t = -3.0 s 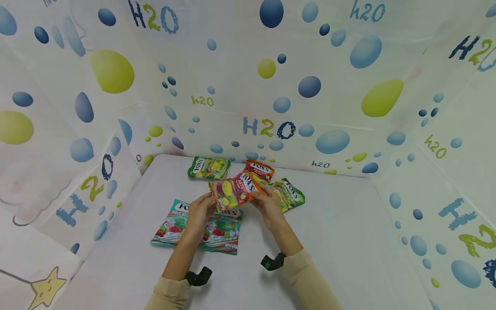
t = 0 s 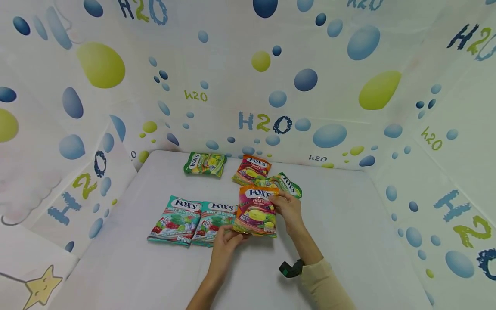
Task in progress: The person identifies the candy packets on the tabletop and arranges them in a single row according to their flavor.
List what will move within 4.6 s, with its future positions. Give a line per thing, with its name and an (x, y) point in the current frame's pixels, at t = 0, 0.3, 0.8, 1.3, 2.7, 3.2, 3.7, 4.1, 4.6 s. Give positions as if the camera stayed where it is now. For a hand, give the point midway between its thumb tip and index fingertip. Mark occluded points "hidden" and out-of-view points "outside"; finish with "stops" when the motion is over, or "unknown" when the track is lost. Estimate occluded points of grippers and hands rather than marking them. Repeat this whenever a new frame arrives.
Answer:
orange Fox's Fruits candy packet: (257, 211) (257, 214) (258, 219) (257, 224) (255, 227) stops
left hand: (233, 230) (236, 234) (237, 239) (236, 243) (231, 246) (226, 248) (227, 232) (228, 217) (230, 206)
right hand: (266, 193) (266, 196) (266, 202) (265, 208) (266, 210) (268, 208) (268, 200) (266, 191) (266, 182)

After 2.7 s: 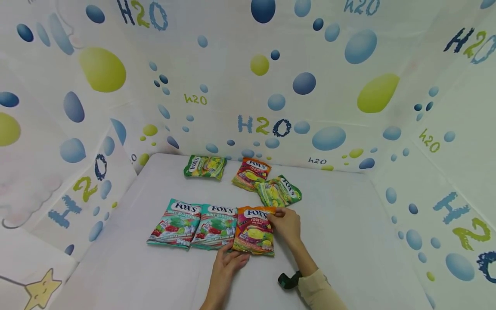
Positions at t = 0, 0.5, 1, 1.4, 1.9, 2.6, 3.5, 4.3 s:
left hand: (230, 249) (226, 250) (226, 234) (228, 220) (230, 208) (232, 196) (228, 182) (231, 180)
right hand: (265, 213) (268, 210) (268, 202) (265, 193) (265, 185) (261, 180) stops

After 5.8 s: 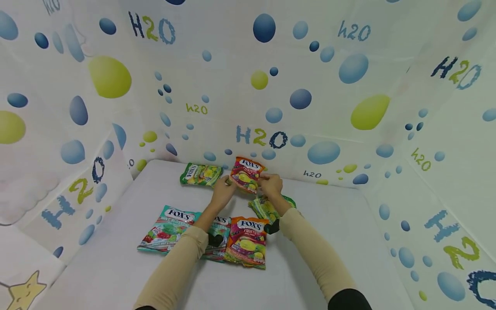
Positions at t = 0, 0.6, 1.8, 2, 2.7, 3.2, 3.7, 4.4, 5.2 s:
orange-red Fox's Fruits candy packet: (246, 175) (248, 175) (256, 179) (258, 180) (262, 184) (264, 186) (267, 189) (270, 191) (275, 196)
left hand: (227, 178) (227, 179) (234, 183) (235, 184) (238, 189) (240, 192) (242, 194) (243, 197) (249, 202)
right hand: (253, 178) (255, 178) (264, 182) (265, 183) (269, 188) (272, 191) (276, 193) (278, 197) (284, 201)

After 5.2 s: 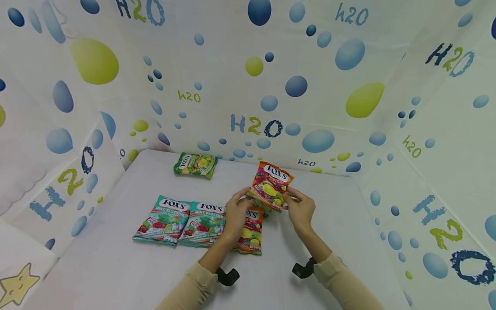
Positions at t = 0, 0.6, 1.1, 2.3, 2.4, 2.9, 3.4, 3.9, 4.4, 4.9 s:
orange-red Fox's Fruits candy packet: (270, 185) (275, 193) (280, 200) (286, 219) (286, 222) (285, 229) (284, 231) (282, 232) stops
left hand: (244, 192) (250, 200) (256, 208) (265, 233) (265, 234) (265, 241) (265, 245) (264, 244) (262, 242) (252, 237)
right hand: (279, 190) (285, 197) (291, 204) (297, 222) (297, 223) (296, 229) (295, 233) (292, 232) (290, 233) (293, 226)

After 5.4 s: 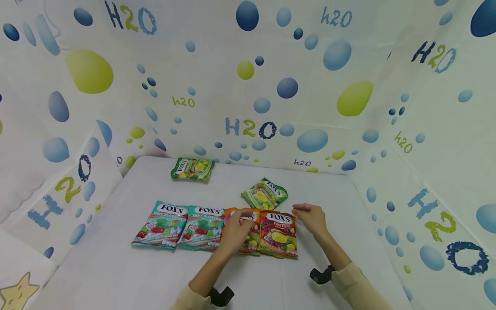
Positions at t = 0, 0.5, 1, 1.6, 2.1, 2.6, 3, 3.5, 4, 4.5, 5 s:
green Fox's candy packet: (264, 195) (264, 195) (264, 195) (266, 195) (266, 194) (265, 193) (265, 191) (266, 185) (267, 182) (271, 182) (275, 184)
left hand: (248, 216) (248, 206) (245, 195) (244, 193) (244, 194) (243, 192) (242, 191) (243, 184) (245, 184) (248, 184) (253, 188)
right hand: (288, 208) (283, 205) (277, 207) (275, 203) (273, 199) (268, 200) (269, 194) (272, 186) (274, 184) (278, 183) (283, 183)

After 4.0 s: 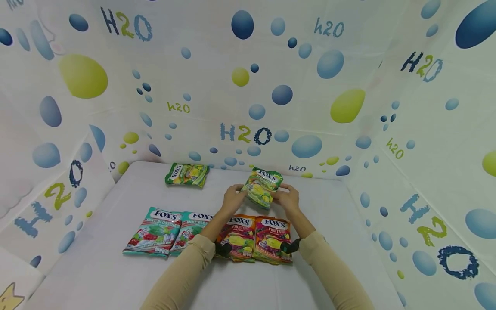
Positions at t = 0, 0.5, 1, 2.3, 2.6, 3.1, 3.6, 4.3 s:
green Fox's candy packet: (262, 187) (266, 187) (270, 189) (284, 197) (288, 199) (293, 203) (297, 208) (303, 216)
left hand: (240, 189) (243, 189) (248, 193) (263, 203) (268, 206) (274, 212) (279, 217) (285, 225)
right hand: (269, 189) (273, 188) (278, 188) (293, 195) (297, 197) (303, 201) (308, 207) (314, 214)

